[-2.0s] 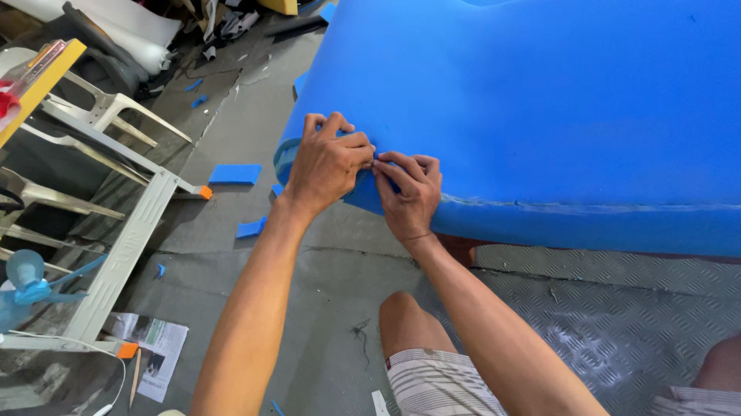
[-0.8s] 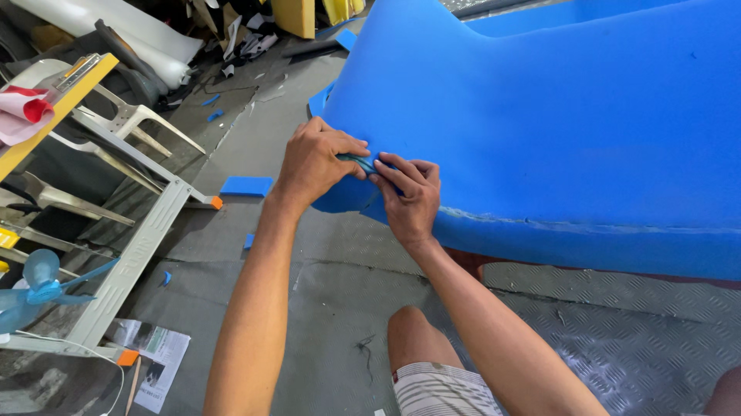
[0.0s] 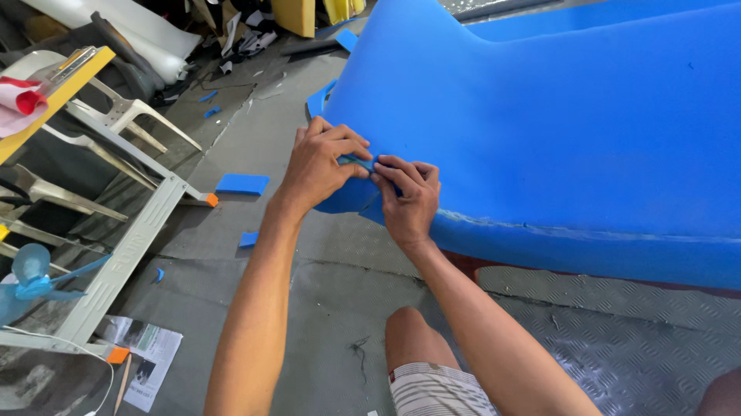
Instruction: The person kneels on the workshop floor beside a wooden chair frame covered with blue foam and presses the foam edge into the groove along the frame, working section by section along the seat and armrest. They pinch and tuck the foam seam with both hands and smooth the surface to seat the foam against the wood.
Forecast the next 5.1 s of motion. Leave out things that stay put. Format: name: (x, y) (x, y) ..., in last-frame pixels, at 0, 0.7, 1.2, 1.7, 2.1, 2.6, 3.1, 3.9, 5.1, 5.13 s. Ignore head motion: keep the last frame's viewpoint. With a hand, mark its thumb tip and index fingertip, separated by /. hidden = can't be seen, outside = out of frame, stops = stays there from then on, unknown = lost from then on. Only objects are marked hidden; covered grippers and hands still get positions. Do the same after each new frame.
blue foam bench padding: (567, 150) (552, 149) (554, 150) (556, 147) (555, 146) (545, 150) (541, 151) (537, 158) (518, 157) (517, 156)
left hand: (365, 175)/(366, 158) (337, 172)/(336, 155) (337, 161)/(332, 136) (339, 162)/(337, 141) (341, 156)/(340, 148) (333, 174)/(320, 135) (326, 160)/(319, 135) (329, 161)/(313, 135) (314, 154)/(297, 142) (314, 154)/(299, 142)
right hand: (373, 175)/(376, 166) (347, 173)/(351, 138) (349, 165)/(349, 141) (348, 164)/(350, 143) (348, 158)/(348, 148) (349, 162)/(351, 139) (332, 154)/(325, 134) (339, 151)/(330, 130) (321, 152)/(307, 136) (320, 152)/(307, 137)

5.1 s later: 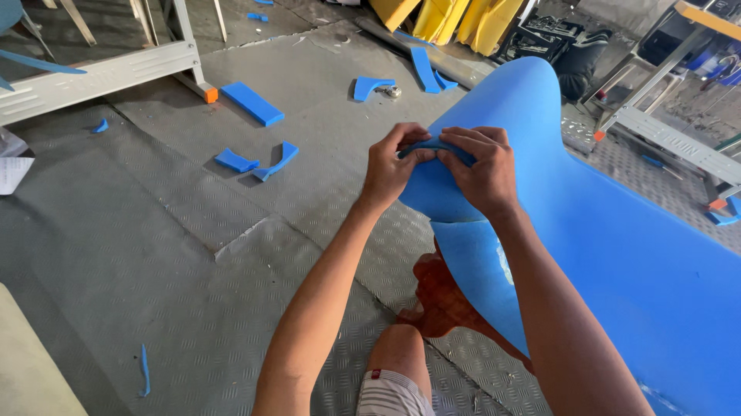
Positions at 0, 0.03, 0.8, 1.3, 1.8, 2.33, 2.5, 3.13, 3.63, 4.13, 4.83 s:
blue foam bench padding: (625, 283) (624, 282) (623, 283) (630, 280) (682, 307) (679, 322) (695, 332) (701, 349) (695, 316) (617, 278) (500, 206)
left hand: (431, 153)/(425, 133) (431, 153)/(427, 133) (426, 163)/(418, 136) (420, 152)/(417, 138) (409, 159)/(407, 149) (394, 156)/(394, 147) (392, 156)/(392, 147) unknown
right hand: (442, 156)/(442, 136) (441, 156)/(441, 136) (436, 164)/(440, 135) (437, 170)/(442, 137) (463, 221)/(508, 191) (495, 326)/(526, 295) (526, 354)/(559, 323) outside (651, 373)/(668, 349) (655, 365)/(666, 343) (589, 279)/(591, 248)

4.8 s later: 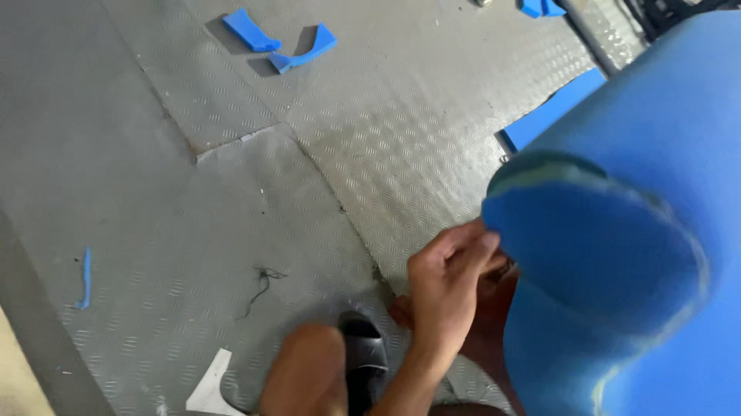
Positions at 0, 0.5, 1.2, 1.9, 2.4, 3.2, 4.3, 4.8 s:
blue foam bench padding: (648, 289) (637, 129) (640, 126) (650, 139) (612, 116) (605, 125) (592, 122) (595, 126)
left hand: (492, 237)/(490, 220) (576, 246)/(566, 190) (582, 238)/(565, 210) (592, 220)/(579, 186) (538, 229)/(527, 195) (556, 210)/(548, 185) (538, 220)/(514, 194) (549, 216)/(532, 208)
right hand: (662, 365)/(683, 326) (608, 260)/(612, 179) (641, 288)/(650, 226) (677, 277)/(673, 263) (586, 247)/(582, 182) (582, 215)/(585, 197) (533, 205)/(518, 155) (529, 204)/(514, 159)

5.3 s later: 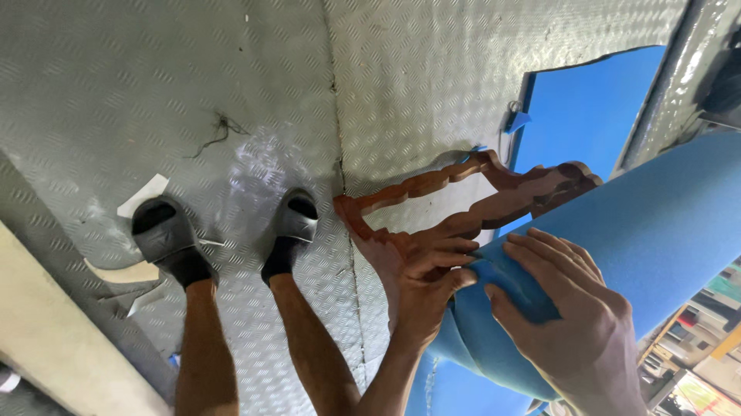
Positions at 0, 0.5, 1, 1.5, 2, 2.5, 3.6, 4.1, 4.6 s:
blue foam bench padding: (591, 272) (590, 272) (595, 274) (623, 285) (608, 282) (599, 285) (595, 282) (607, 288) (615, 287)
left hand: (475, 275)/(469, 259) (484, 263)/(483, 254) (472, 276)/(471, 251) (481, 284)/(477, 272) (484, 274)/(480, 262) (477, 268)/(480, 266) (481, 294)/(477, 270) (480, 288)/(481, 270) (471, 293)/(477, 267)
right hand: (493, 288)/(512, 242) (493, 284)/(509, 241) (496, 280)/(511, 243) (509, 282)/(517, 245) (500, 278)/(511, 243) (499, 278)/(507, 246) (504, 279)/(513, 248) (509, 281)/(517, 250) (511, 281)/(518, 248)

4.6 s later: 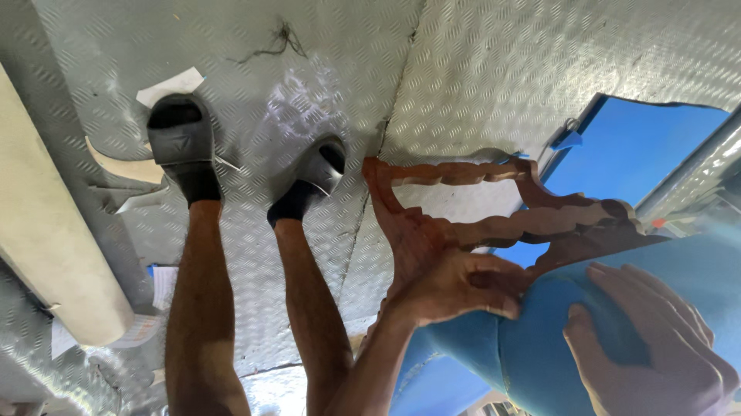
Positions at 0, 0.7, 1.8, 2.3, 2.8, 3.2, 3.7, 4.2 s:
blue foam bench padding: (602, 329) (604, 335) (432, 315) stops
right hand: (581, 312)/(603, 281) (571, 300)/(595, 274) outside outside outside outside outside outside

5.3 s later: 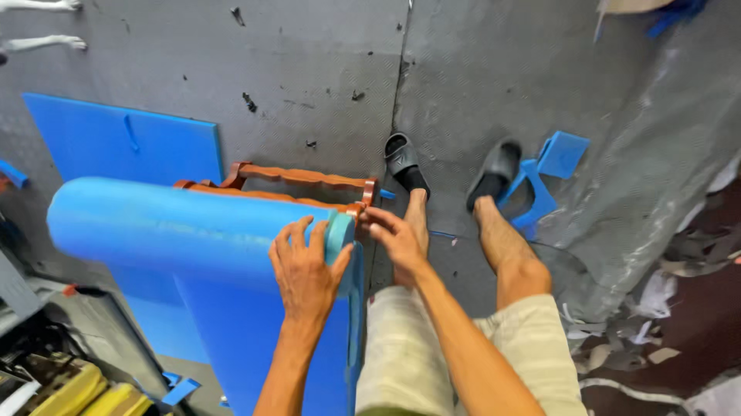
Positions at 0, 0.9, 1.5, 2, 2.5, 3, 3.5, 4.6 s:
blue foam bench padding: (237, 289) (129, 352) (95, 351) (97, 343) (78, 343) (110, 289) (105, 331) (101, 327)
left hand: (348, 248)/(322, 225) (327, 285)/(312, 262) (327, 279)/(313, 262) (321, 288)/(307, 267) (307, 300)/(292, 278) (326, 252)/(308, 231) (331, 248)/(321, 237) (327, 241)/(316, 236)
right hand: (371, 227)/(365, 212) (345, 272)/(336, 261) (337, 271)/(330, 259) (334, 271)/(332, 262) (326, 278)/(324, 270) (331, 260)/(327, 248) (330, 260)/(320, 245) (325, 253)/(316, 246)

